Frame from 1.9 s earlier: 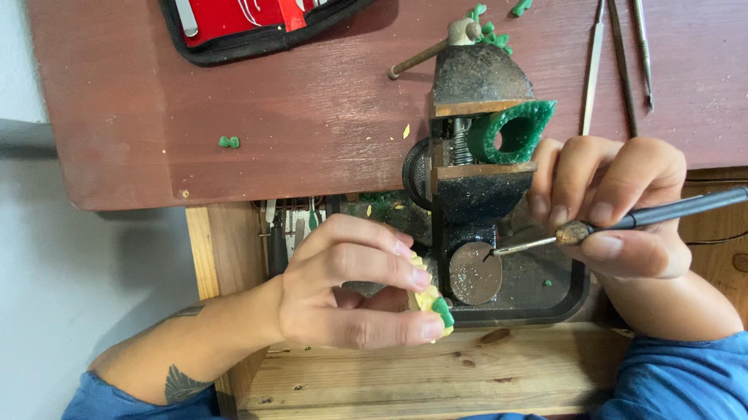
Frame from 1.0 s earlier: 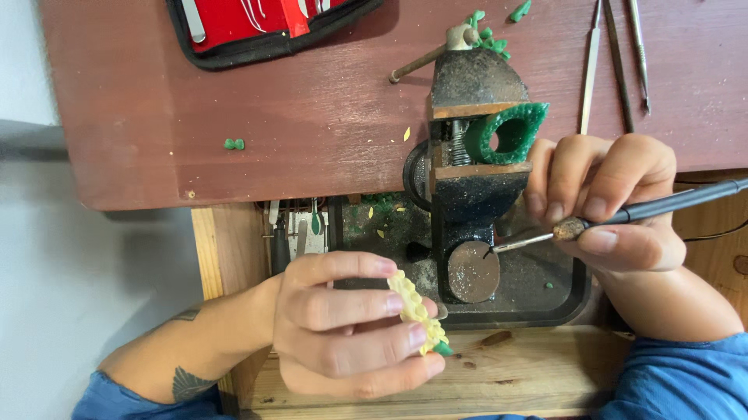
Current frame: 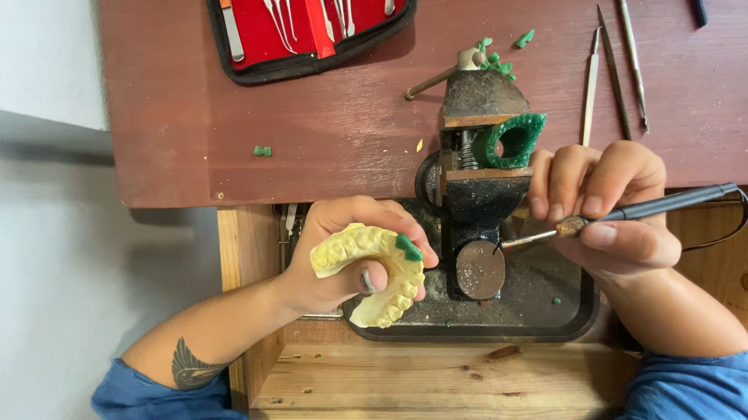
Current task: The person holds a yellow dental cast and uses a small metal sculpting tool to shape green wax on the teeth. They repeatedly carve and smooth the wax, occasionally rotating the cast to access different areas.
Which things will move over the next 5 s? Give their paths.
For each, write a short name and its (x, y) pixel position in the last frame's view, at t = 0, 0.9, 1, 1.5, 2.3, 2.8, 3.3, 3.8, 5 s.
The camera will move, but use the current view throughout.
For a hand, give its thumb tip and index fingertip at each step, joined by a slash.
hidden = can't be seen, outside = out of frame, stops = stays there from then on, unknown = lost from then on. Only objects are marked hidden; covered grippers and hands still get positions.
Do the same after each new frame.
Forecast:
yellow dental cast with green wax: (392, 264) (392, 255) (397, 252) (418, 243) (428, 250) (429, 254) (428, 256) (428, 260) (421, 272)
corded wax sculpting pen with metal tip: (619, 215) (619, 209) (632, 204) (637, 171) (630, 169) (638, 187) (595, 255) (595, 253) (588, 260)
left hand: (381, 280)/(412, 234) (392, 269)/(425, 249) (398, 263)/(432, 242) (412, 263)/(421, 217) (423, 270)/(446, 228) (423, 266)/(439, 232) (427, 267)/(438, 233) (424, 265)/(431, 236) (421, 276)/(422, 239)
right hand: (594, 240)/(597, 216) (603, 237)/(599, 210) (615, 226)/(614, 204) (615, 185)/(626, 160) (610, 181)/(626, 157) (621, 202)/(625, 179) (559, 274)/(570, 255) (567, 273)/(577, 250) (556, 279)/(575, 255)

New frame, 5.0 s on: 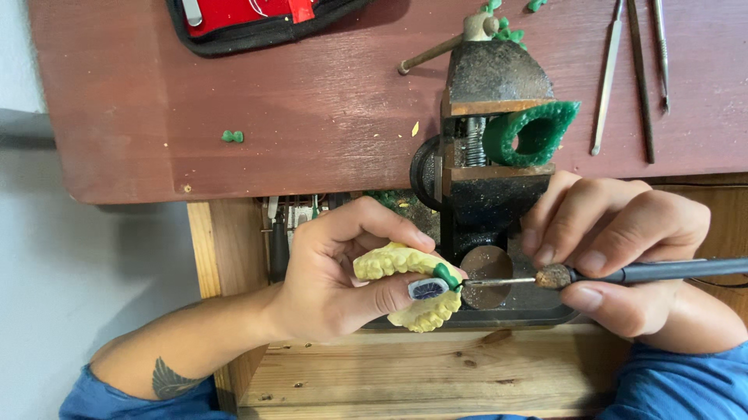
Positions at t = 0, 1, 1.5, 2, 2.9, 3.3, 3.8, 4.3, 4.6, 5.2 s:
yellow dental cast with green wax: (418, 282) (418, 283) (418, 283) (418, 283) (419, 283) (417, 283) (418, 282) (428, 270) stops
left hand: (419, 287)/(420, 244) (419, 288)/(420, 244) (420, 289)/(420, 245) (420, 289)/(418, 247) (420, 290)/(420, 246) (420, 288)/(418, 246) (420, 289)/(420, 245) (427, 273)/(441, 233) stops

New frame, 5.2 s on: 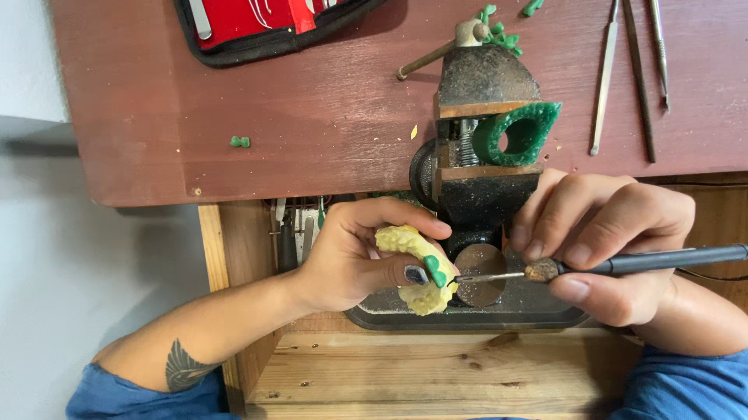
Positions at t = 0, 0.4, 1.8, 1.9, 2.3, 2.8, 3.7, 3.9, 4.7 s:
yellow dental cast with green wax: (424, 267) (425, 269) (424, 268) (424, 269) (424, 269) (428, 274) (415, 261) (408, 262) (416, 265)
corded wax sculpting pen with metal tip: (603, 265) (597, 265) (594, 266) (596, 265) (594, 265) (626, 249) outside (710, 256) hidden
left hand: (425, 269)/(441, 232) (417, 267)/(437, 237) (419, 269)/(436, 238) (418, 271)/(437, 238) (416, 271)/(436, 238) (422, 278)/(441, 241) (420, 264)/(408, 218) (419, 264)/(401, 223) (423, 270)/(409, 231)
right hand: (565, 286)/(584, 263) (557, 288)/(582, 258) (551, 288)/(578, 263) (552, 287)/(580, 261) (551, 286)/(579, 260) (585, 272)/(608, 245) (728, 278)/(746, 277) (684, 296)/(675, 287) (576, 184)/(564, 147)

